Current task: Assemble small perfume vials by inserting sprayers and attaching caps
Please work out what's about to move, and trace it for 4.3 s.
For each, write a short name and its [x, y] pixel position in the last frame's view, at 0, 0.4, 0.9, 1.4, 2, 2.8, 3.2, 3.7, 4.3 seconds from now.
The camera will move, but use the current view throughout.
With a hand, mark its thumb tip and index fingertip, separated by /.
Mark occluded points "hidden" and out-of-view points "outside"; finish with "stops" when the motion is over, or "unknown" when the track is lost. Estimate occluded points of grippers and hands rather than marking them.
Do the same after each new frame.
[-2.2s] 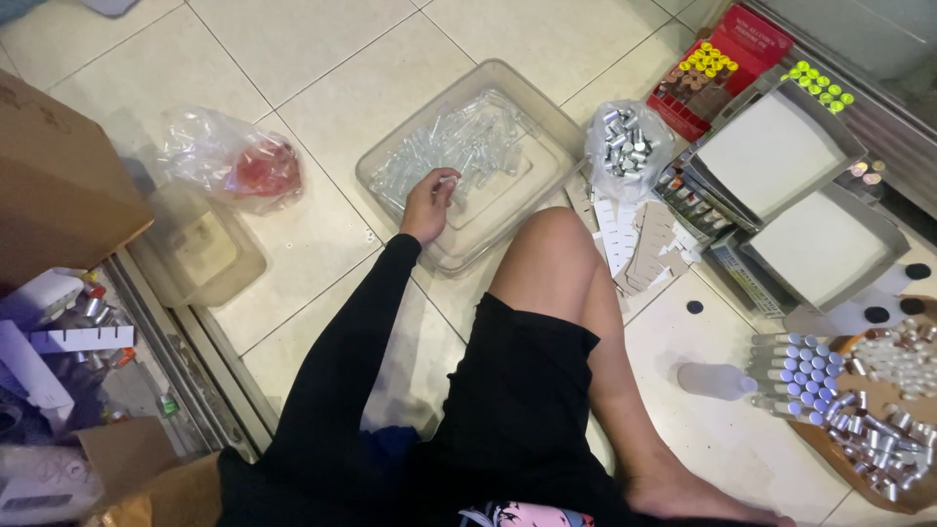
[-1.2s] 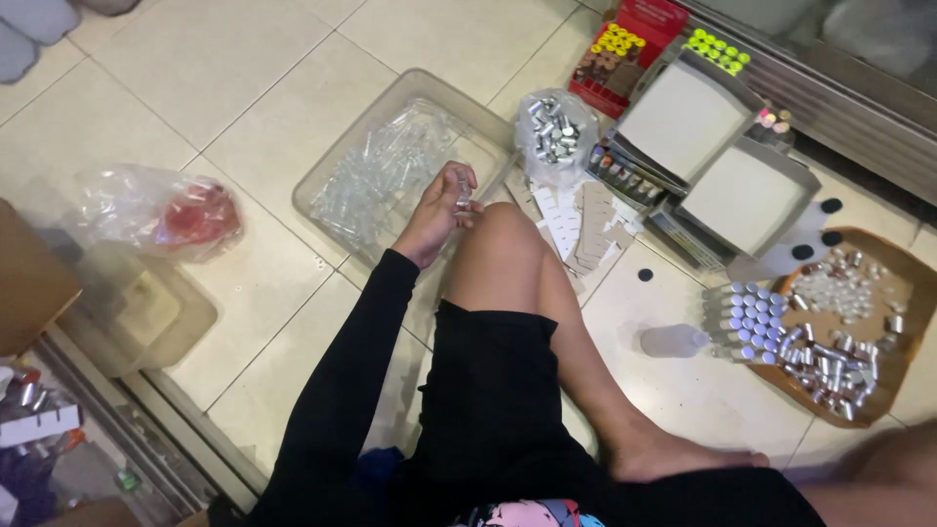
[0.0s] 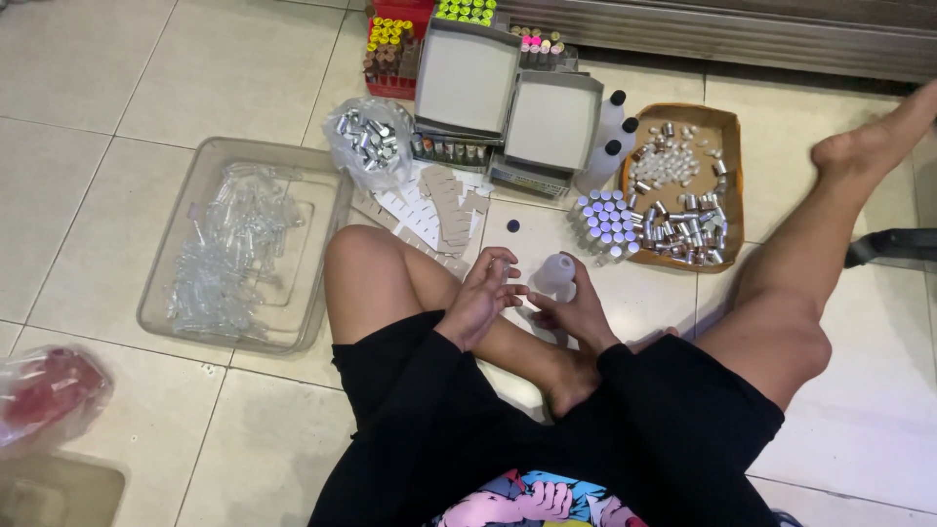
small clear glass vial: [501, 272] [509, 273] [573, 260] [584, 258] [588, 259] stops
uncapped translucent plastic bottle: [553, 274] [570, 279] [632, 245] [643, 228] [660, 224] [672, 219] stops
left hand: [498, 259]/[513, 261] [510, 262]/[524, 263] [576, 255]/[588, 249] [584, 257]/[598, 245] [588, 258]/[603, 246] stops
right hand: [524, 297]/[564, 254] [550, 285]/[572, 261] [609, 260]/[640, 212] [632, 246]/[655, 195] [646, 247]/[660, 194] [655, 242]/[666, 192] stops

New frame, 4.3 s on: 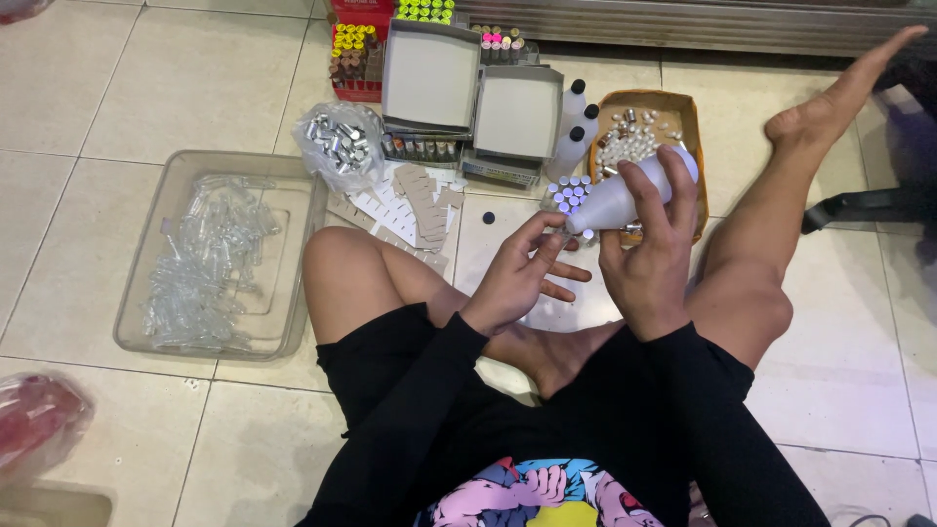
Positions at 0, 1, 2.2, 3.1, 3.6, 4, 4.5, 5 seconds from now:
small clear glass vial: [558, 234] [566, 234] outside outside [790, 276] [570, 218] [466, 231] [438, 230]
uncapped translucent plastic bottle: [631, 192] [640, 193] outside outside [854, 296] [625, 225] [522, 262] [509, 258]
left hand: [557, 235]/[570, 220] [566, 235]/[581, 221] outside outside [793, 269]/[807, 271] [568, 211]/[580, 210] [462, 223]/[474, 221] [434, 223]/[447, 218]
right hand: [618, 214]/[621, 163] [628, 221]/[633, 166] outside outside [827, 299]/[868, 276] [605, 234]/[628, 210] [505, 271]/[518, 243] [508, 277]/[525, 245]

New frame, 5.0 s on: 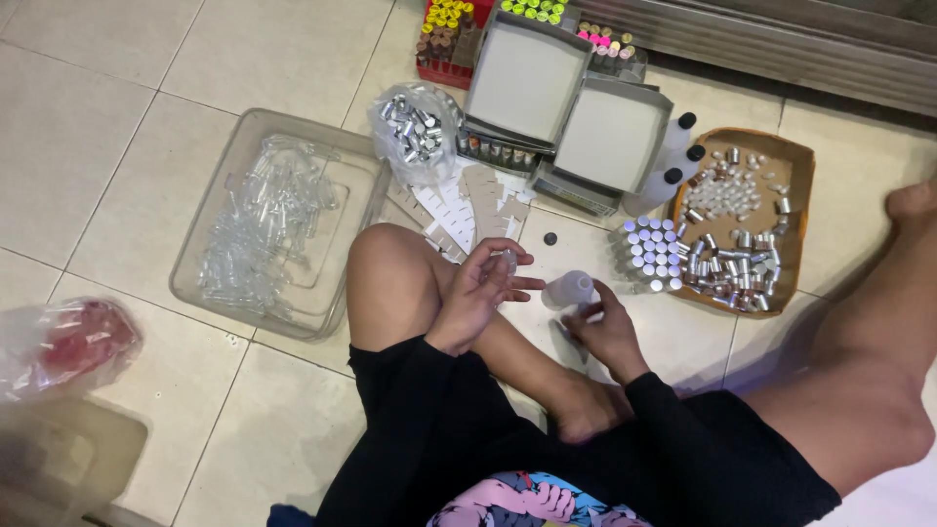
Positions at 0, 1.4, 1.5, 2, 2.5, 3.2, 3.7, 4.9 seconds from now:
small clear glass vial: [507, 263] [375, 210] [377, 211] [413, 217] [518, 239] [573, 238] [587, 229] [581, 233]
silver metal cap: hidden hidden hidden [456, 149] [612, 271] [630, 300] [629, 312] [629, 312]
left hand: [504, 257]/[517, 252] [371, 210]/[382, 195] [371, 211]/[383, 196] [408, 219]/[421, 204] [519, 237]/[532, 226] [573, 235]/[587, 227] [585, 228]/[600, 220] [581, 232]/[597, 223]
right hand: [564, 315]/[587, 281] [407, 130]/[403, 123] [410, 134]/[407, 127] [463, 156]/[453, 154] [618, 280]/[608, 269] [627, 319]/[625, 310] [730, 224]/[731, 220] [655, 210]/[655, 197]

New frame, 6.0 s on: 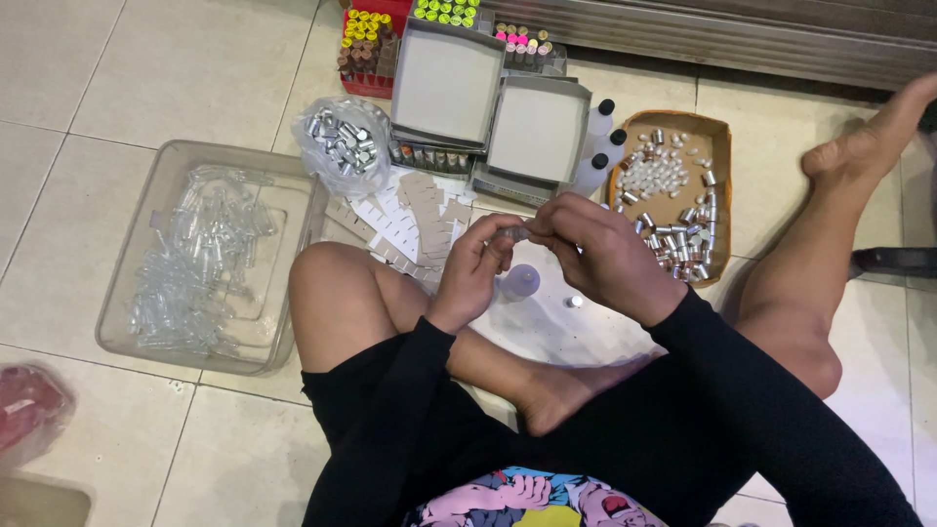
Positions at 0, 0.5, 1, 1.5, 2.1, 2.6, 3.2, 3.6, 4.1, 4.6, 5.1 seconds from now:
small clear glass vial: [511, 236] [512, 237] [506, 240] [490, 239] [466, 238] [459, 226] [451, 227] [466, 244] [467, 239] [473, 239] [486, 245]
silver metal cap: [574, 302] [574, 302] [574, 302] [574, 302] [574, 302] [574, 302] [574, 302] [572, 298] [567, 265] [542, 235] [512, 241]
small white plastic vial insert: [527, 231] [527, 237] [520, 240] [504, 240] [482, 236] [472, 224] [469, 222] [485, 238] [487, 237] [496, 238] hidden
left hand: [505, 233]/[521, 226] [514, 237]/[528, 233] [506, 242]/[522, 237] [489, 237]/[504, 233] [453, 203]/[457, 257] [441, 195]/[442, 249] [429, 205]/[440, 222] [449, 217]/[454, 241] [454, 217]/[457, 232] [473, 220]/[467, 227] [485, 227]/[479, 233]
right hand: [533, 234]/[544, 240] [536, 237]/[551, 256] [526, 240]/[539, 254] [507, 240]/[520, 250] [484, 242]/[502, 243] [478, 213]/[488, 242] [572, 318]/[575, 299] [576, 315]/[578, 301] [571, 283]/[563, 261] [539, 253]/[539, 223] [516, 254]/[516, 231]

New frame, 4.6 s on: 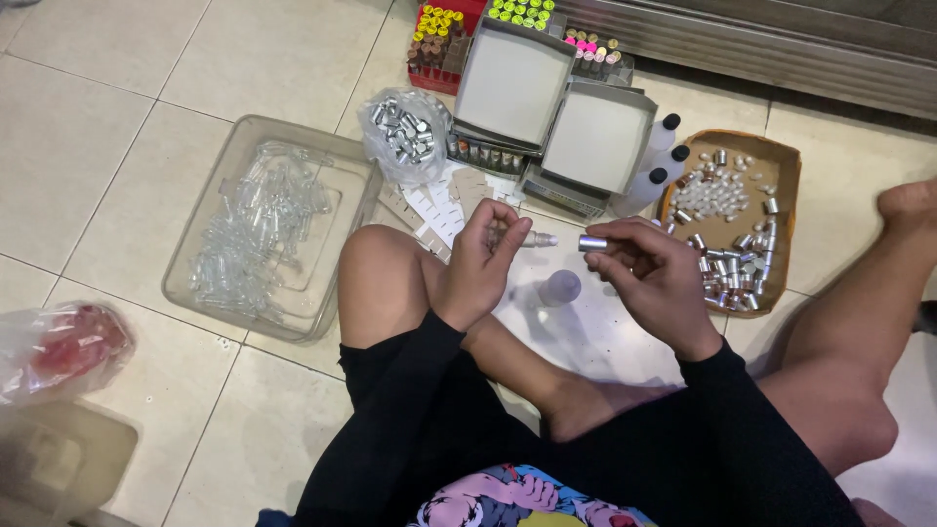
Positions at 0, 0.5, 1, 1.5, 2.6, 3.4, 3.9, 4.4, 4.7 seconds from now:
small clear glass vial: [524, 239] [537, 246] [527, 237] [504, 212] [494, 182] [476, 176] [483, 190] [572, 162] [543, 164]
silver metal cap: [593, 243] [563, 246] [550, 236] [536, 213] [528, 170] [496, 161] [503, 171] [617, 149] [578, 135]
left hand: [527, 220]/[519, 226] [539, 228]/[531, 233] [523, 219]/[516, 223] [513, 210]/[495, 204] [492, 196]/[471, 171] [467, 196]/[450, 184] [480, 206]/[461, 193] [376, 178]/[393, 142] [399, 177]/[426, 146]
right hand: [588, 260]/[592, 231] [564, 258]/[568, 236] [561, 247]/[560, 214] [538, 225]/[532, 198] [523, 177]/[516, 147] [602, 139]/[584, 168] [482, 195]/[497, 139] [553, 160]/[622, 110] [518, 195]/[546, 111]

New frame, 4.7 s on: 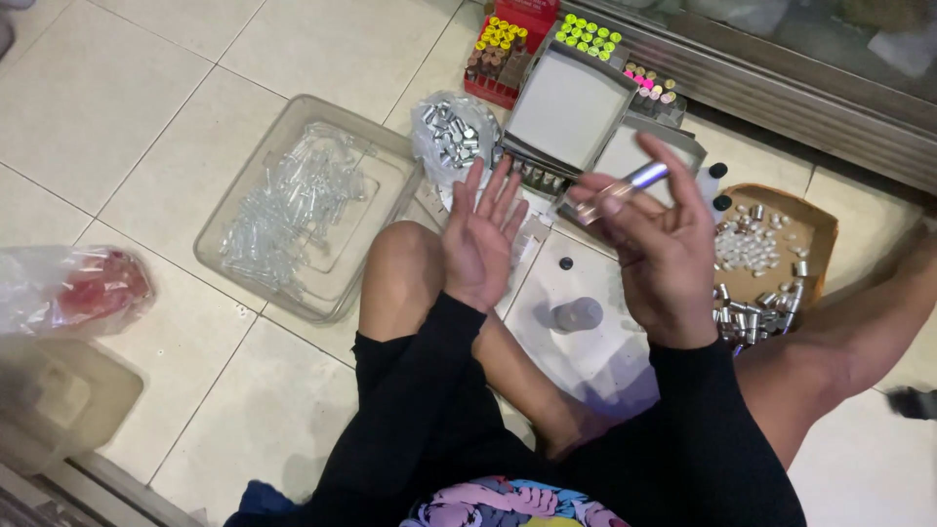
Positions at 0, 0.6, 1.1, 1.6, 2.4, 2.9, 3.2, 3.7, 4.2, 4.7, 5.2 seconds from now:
small clear glass vial: [606, 198] [536, 229] [587, 206] [650, 201] [560, 231] [558, 226] [555, 233] [602, 206] [668, 204] [549, 236] [586, 216]
silver metal cap: [647, 176] [558, 218] [615, 186] [687, 198] [597, 223] [592, 208] [577, 224] [639, 185] [710, 205] [573, 227] [615, 197]
left hand: [459, 184]/[485, 157] [479, 180]/[509, 150] [482, 189]/[492, 151] [486, 184]/[474, 151] [501, 190]/[488, 154] [502, 191]/[500, 150] [502, 190]/[509, 150] [482, 188]/[491, 149] [469, 184]/[469, 152] [505, 193]/[494, 156] [488, 198]/[487, 160]
right hand: [576, 223]/[617, 147] [540, 226]/[600, 171] [560, 226]/[607, 154] [605, 211]/[663, 161] [577, 215]/[615, 186] [568, 222]/[599, 173] [568, 226]/[620, 180] [583, 218]/[622, 160] [641, 204]/[678, 173] [569, 225]/[619, 183] [576, 222]/[608, 175]

